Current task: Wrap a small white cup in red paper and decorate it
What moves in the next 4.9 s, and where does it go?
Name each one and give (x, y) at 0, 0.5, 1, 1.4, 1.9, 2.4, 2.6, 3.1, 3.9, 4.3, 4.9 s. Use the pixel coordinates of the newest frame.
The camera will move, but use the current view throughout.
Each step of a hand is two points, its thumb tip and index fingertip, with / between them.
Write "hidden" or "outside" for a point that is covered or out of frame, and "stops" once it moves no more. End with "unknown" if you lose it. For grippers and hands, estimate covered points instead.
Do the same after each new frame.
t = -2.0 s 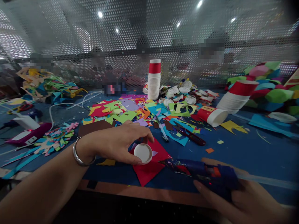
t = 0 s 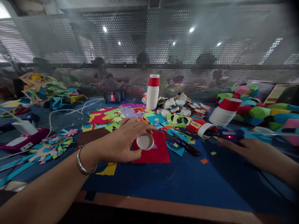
red paper with small white cup base attached: (149, 145) (153, 149) (155, 137) (156, 127) (150, 135) (151, 130) (148, 130) (149, 127) (155, 133) (156, 134) (157, 136)
dark blue hot glue gun: (230, 135) (230, 144) stops
small dark scissors: (187, 147) (187, 147) (185, 145) (184, 143) (183, 142) (184, 140) (185, 137) (181, 129) (174, 135) stops
left hand: (139, 149)/(158, 131) (144, 153)/(165, 138) (147, 140)/(155, 115) (147, 130)/(145, 129) (150, 135)/(143, 134) (150, 130)/(146, 129) (149, 126)/(147, 125) (150, 123)/(149, 122) (157, 135)/(155, 126) (157, 137)/(157, 131) (158, 139)/(159, 133)
right hand: (243, 147)/(220, 142) (193, 142)/(199, 147) (170, 135)/(171, 141) (177, 130)/(176, 136) (179, 142)/(184, 144) (180, 139)/(186, 145) (182, 135)/(187, 142) (180, 132)/(183, 138) (175, 133)/(171, 133) stops

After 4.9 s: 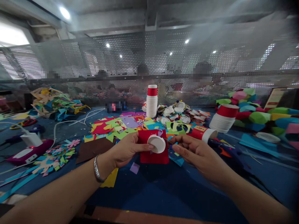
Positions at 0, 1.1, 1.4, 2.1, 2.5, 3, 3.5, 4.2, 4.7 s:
red paper with small white cup base attached: (155, 145) (157, 148) (157, 150) (156, 150) (151, 145) (154, 155) (157, 153) (152, 139) (151, 136)
small dark scissors: (173, 144) (173, 145) (173, 145) (175, 145) (174, 143) (175, 138) (178, 141) (183, 138) (178, 144)
left hand: (156, 148)/(157, 142) (158, 151)/(159, 145) (159, 155)/(161, 148) (157, 151)/(156, 144) (153, 143)/(151, 138) (158, 153)/(153, 140) (155, 151)/(153, 134) (154, 148)/(155, 139) (152, 144)/(153, 136)
right hand: (173, 144)/(169, 142) (172, 147)/(168, 143) (172, 148)/(168, 144) (173, 147)/(169, 145) (174, 146)/(169, 141) (174, 141)/(171, 143) (171, 148)/(175, 153) (176, 141)/(175, 144) (178, 138)/(175, 152)

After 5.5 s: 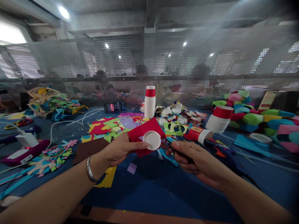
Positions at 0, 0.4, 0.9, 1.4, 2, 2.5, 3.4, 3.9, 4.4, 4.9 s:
red paper with small white cup base attached: (149, 138) (153, 142) (153, 142) (155, 144) (155, 146) (155, 147) (153, 144) (152, 144) (153, 141) (153, 140)
left hand: (150, 146)/(151, 138) (154, 153)/(155, 143) (154, 152)/(154, 144) (157, 156)/(155, 150) (157, 158)/(156, 151) (157, 158)/(155, 153) (153, 153)/(157, 145) (152, 152)/(156, 147) (151, 147)/(150, 145) (151, 146)/(149, 145)
right hand: (173, 141)/(169, 155) (173, 141)/(174, 155) (174, 141)/(174, 155) (172, 142)/(176, 154) (172, 144)/(175, 156) stops

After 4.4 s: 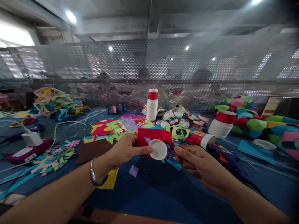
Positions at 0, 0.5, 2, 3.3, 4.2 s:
left hand: (154, 150)/(153, 148) (154, 149)/(151, 148) (153, 143)/(150, 140) (158, 153)/(155, 150) (155, 150)/(149, 150)
right hand: (174, 146)/(180, 162) (174, 146)/(178, 161) (176, 142)/(175, 157) (174, 146)/(179, 159) (173, 148)/(177, 162)

